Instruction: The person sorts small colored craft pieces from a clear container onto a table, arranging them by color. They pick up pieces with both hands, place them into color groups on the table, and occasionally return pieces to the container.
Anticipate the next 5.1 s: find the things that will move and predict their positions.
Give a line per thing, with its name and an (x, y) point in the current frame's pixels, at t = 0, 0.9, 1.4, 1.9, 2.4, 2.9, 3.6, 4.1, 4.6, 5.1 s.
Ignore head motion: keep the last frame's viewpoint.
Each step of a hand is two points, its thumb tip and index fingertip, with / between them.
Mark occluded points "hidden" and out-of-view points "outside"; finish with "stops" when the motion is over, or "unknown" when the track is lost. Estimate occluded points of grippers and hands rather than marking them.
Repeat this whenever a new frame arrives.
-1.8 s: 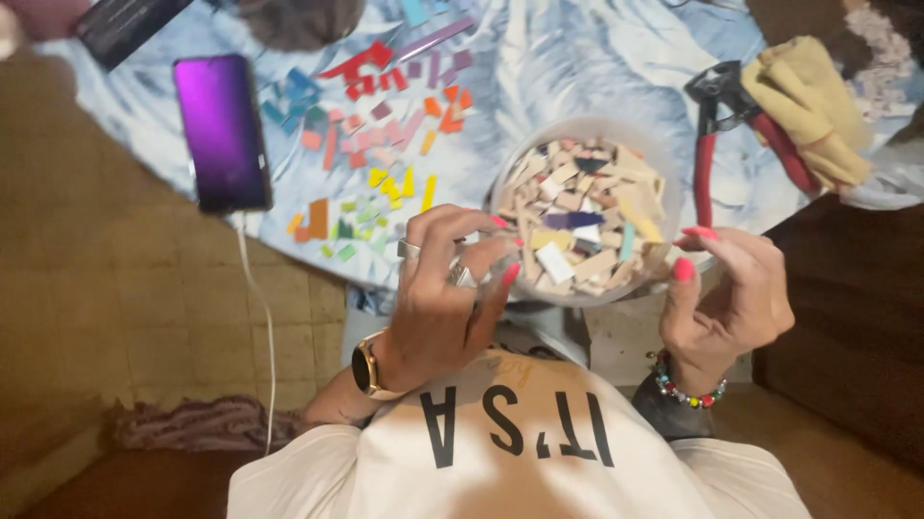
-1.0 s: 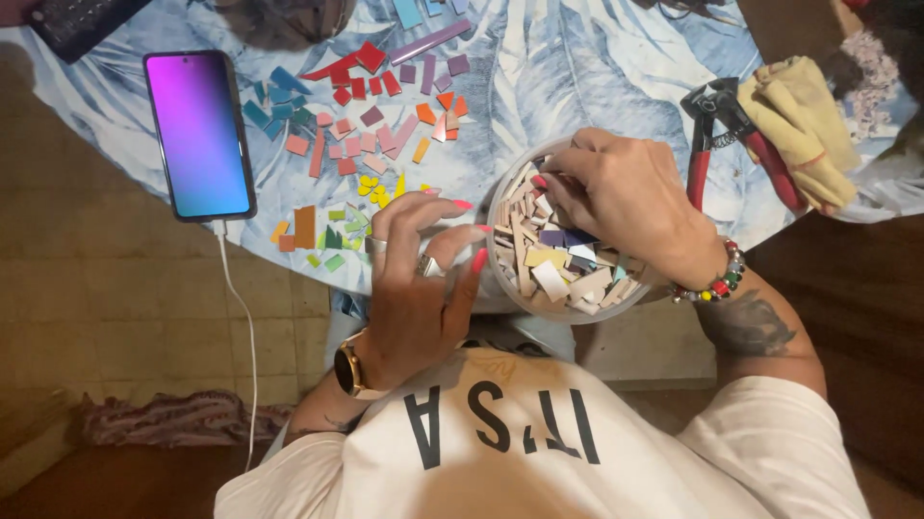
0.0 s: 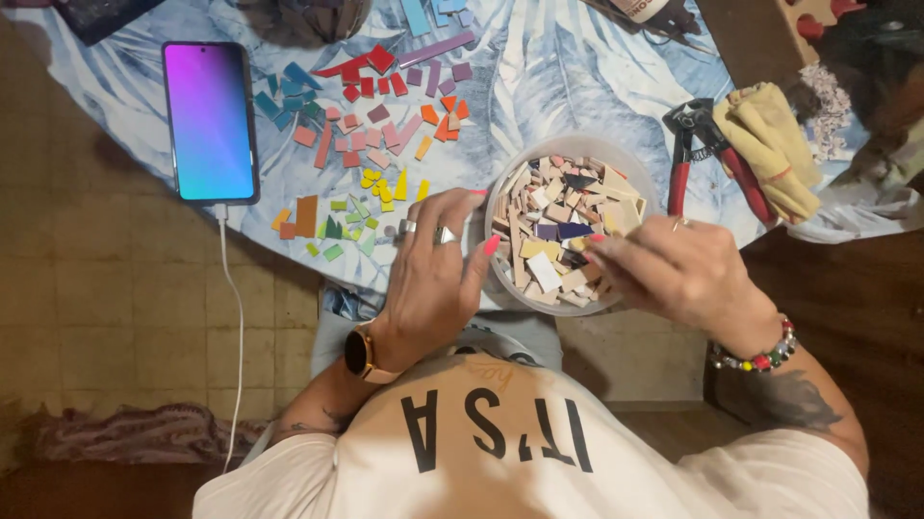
clear round container of craft pieces: (570, 225) (570, 225) (570, 225) (590, 227) (601, 239) (601, 243) (588, 240) (577, 239) (576, 234) (581, 231)
left hand: (489, 239)/(480, 201) (482, 232)/(475, 197) (482, 231)/(480, 190) (520, 243)/(524, 176) (551, 276)/(550, 198) (550, 279)/(547, 201) (541, 277)/(539, 203) (520, 271)/(519, 206) (519, 269)/(529, 270) (516, 260)/(517, 198)
right hand: (601, 248)/(604, 248) (596, 226)/(607, 248) (565, 319)/(642, 237) (577, 316)/(563, 244) (587, 285)/(564, 247) (592, 319)/(575, 285) (574, 257)/(574, 239) (585, 235)/(575, 219) (575, 271)/(570, 263) (568, 272)/(564, 256)

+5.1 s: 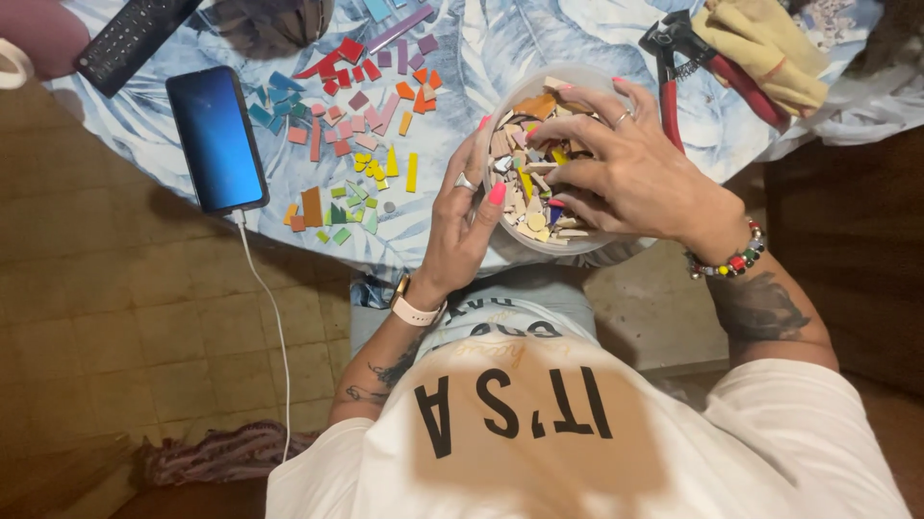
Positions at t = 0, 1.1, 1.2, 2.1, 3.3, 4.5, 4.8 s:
small light green tile piece: hidden (350, 245) (351, 237) (365, 233) stops
left hand: (497, 190)/(486, 130) (162, 309)/(120, 279) (160, 313)/(121, 282) (502, 252)/(511, 217) (449, 242)/(463, 198) stops
right hand: (555, 196)/(549, 181) (345, 256)/(345, 234) (344, 254)/(343, 227) (618, 230)/(641, 227) (534, 160)/(526, 148) (539, 118)/(553, 121) (534, 148)/(543, 138)

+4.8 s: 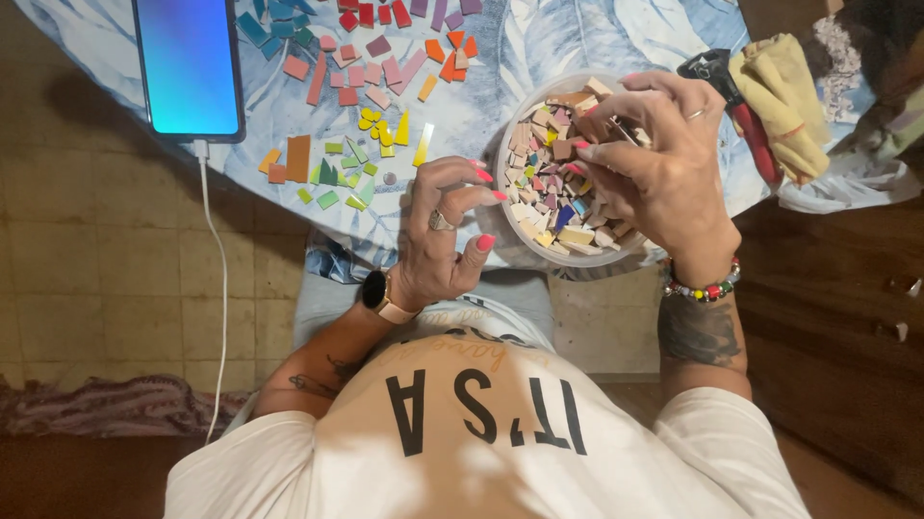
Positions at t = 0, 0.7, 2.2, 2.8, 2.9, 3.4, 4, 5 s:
left hand: (485, 240)/(495, 194) (496, 244)/(511, 208) (507, 219)/(520, 204) (507, 218)/(520, 203) (510, 218)/(523, 202) (507, 216)/(515, 205) (508, 216)/(515, 202) (543, 204)/(531, 183)
right hand: (571, 155)/(587, 149) (562, 244)/(547, 226) (551, 207)/(571, 182) (582, 246)/(579, 234) (554, 241)/(562, 228) (554, 168)/(578, 171) (543, 227)/(557, 217) (584, 222)/(606, 229)

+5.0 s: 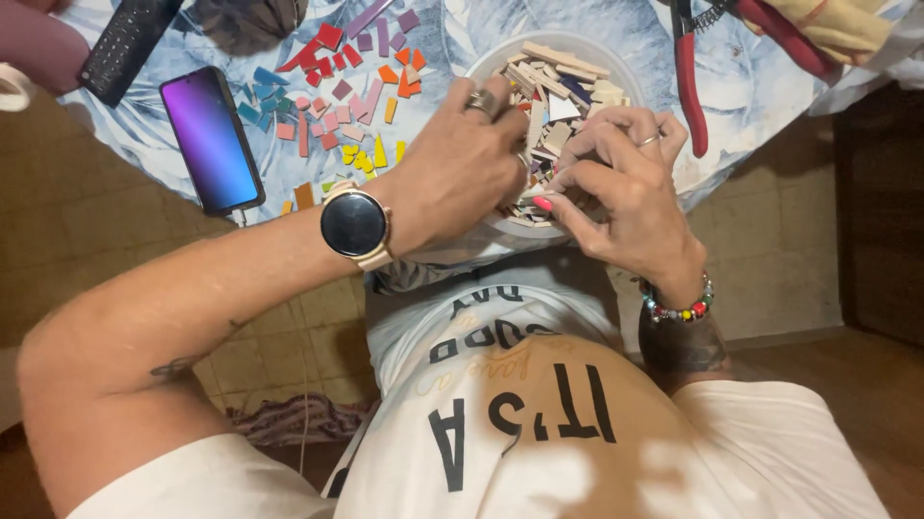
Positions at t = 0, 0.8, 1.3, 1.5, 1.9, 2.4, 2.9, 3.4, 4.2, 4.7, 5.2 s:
small dark teal tile piece: hidden hidden hidden hidden hidden (501, 177) (495, 156) (430, 152) (268, 93) hidden hidden
left hand: (512, 182)/(496, 166) (464, 175)/(454, 177) (464, 144)/(443, 121) (430, 135)/(434, 111) (419, 211)/(418, 194) (508, 200)/(481, 137) (503, 176)/(487, 128) (448, 201)/(368, 155) (204, 238)/(168, 214) (315, 218)/(300, 190) (465, 160)/(489, 133)
right hand: (542, 191)/(566, 192) (492, 185)/(506, 181) (487, 179)/(488, 163) (504, 172)/(509, 174) (483, 180)/(497, 172) (499, 172)/(501, 160) (501, 168)/(509, 158) (431, 170)/(435, 170) (281, 89)/(267, 82) (495, 79)/(513, 58) (650, 145)/(653, 153)

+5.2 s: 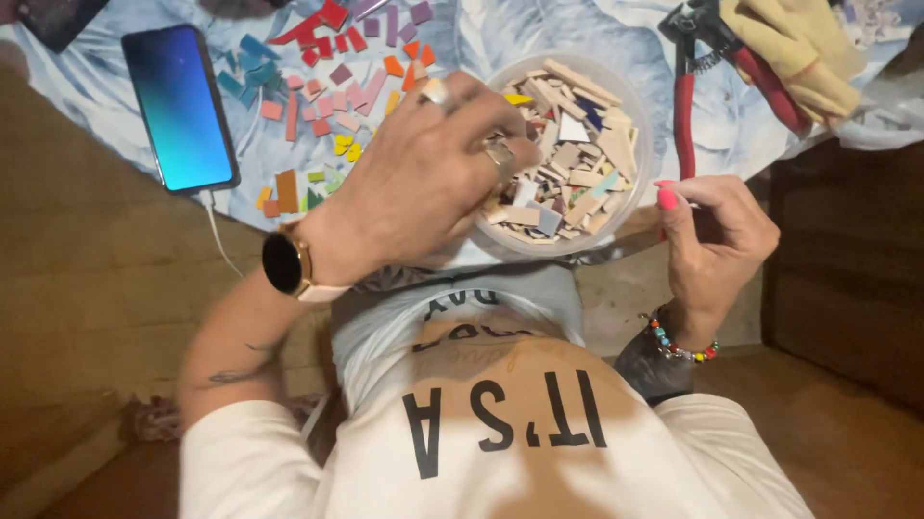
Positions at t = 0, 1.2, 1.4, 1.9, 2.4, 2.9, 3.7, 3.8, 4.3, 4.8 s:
left hand: (492, 175)/(522, 152) (523, 181)/(494, 163) (521, 182)/(499, 170) (516, 167)/(501, 167) (511, 166)/(508, 165) (498, 165)/(496, 172) (469, 134)/(476, 114) (469, 141)/(484, 117) (471, 192)/(503, 158) (533, 240)/(511, 212)
right hand: (666, 182)/(665, 189) (604, 173)/(623, 163) (617, 173)/(610, 144) (567, 207)/(564, 166) (627, 186)/(621, 165) (592, 191)/(592, 163) (550, 209)/(548, 171) (548, 202)/(554, 176) (672, 219)/(623, 201) (577, 222)/(565, 198)

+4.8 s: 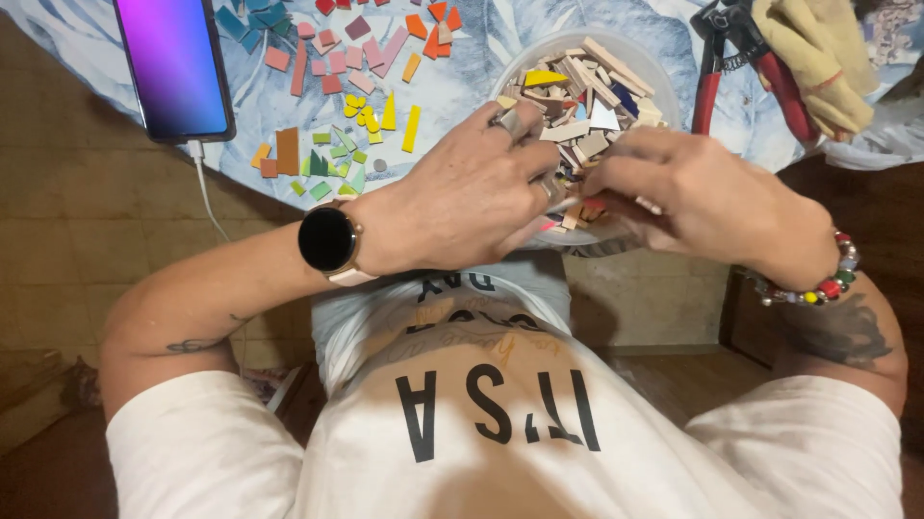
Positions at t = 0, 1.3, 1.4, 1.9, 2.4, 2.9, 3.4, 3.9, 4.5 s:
thin beige tile strip: hidden hidden hidden hidden hidden hidden hidden (585, 132) (649, 149)
left hand: (549, 228)/(528, 196) (575, 194)/(566, 189) (580, 185)/(556, 180) (546, 114)/(514, 143) (533, 144)/(513, 157) (504, 197)/(500, 197) (509, 191)/(505, 192) (524, 190)/(526, 183) (574, 190)/(561, 160)
right hand: (597, 213)/(587, 187) (674, 195)/(669, 187) (673, 194)/(668, 183) (631, 222)/(633, 208) (587, 206)/(593, 215) (607, 153)/(622, 145) (643, 216)/(628, 203) (597, 146)/(609, 140) (660, 144)/(681, 142)

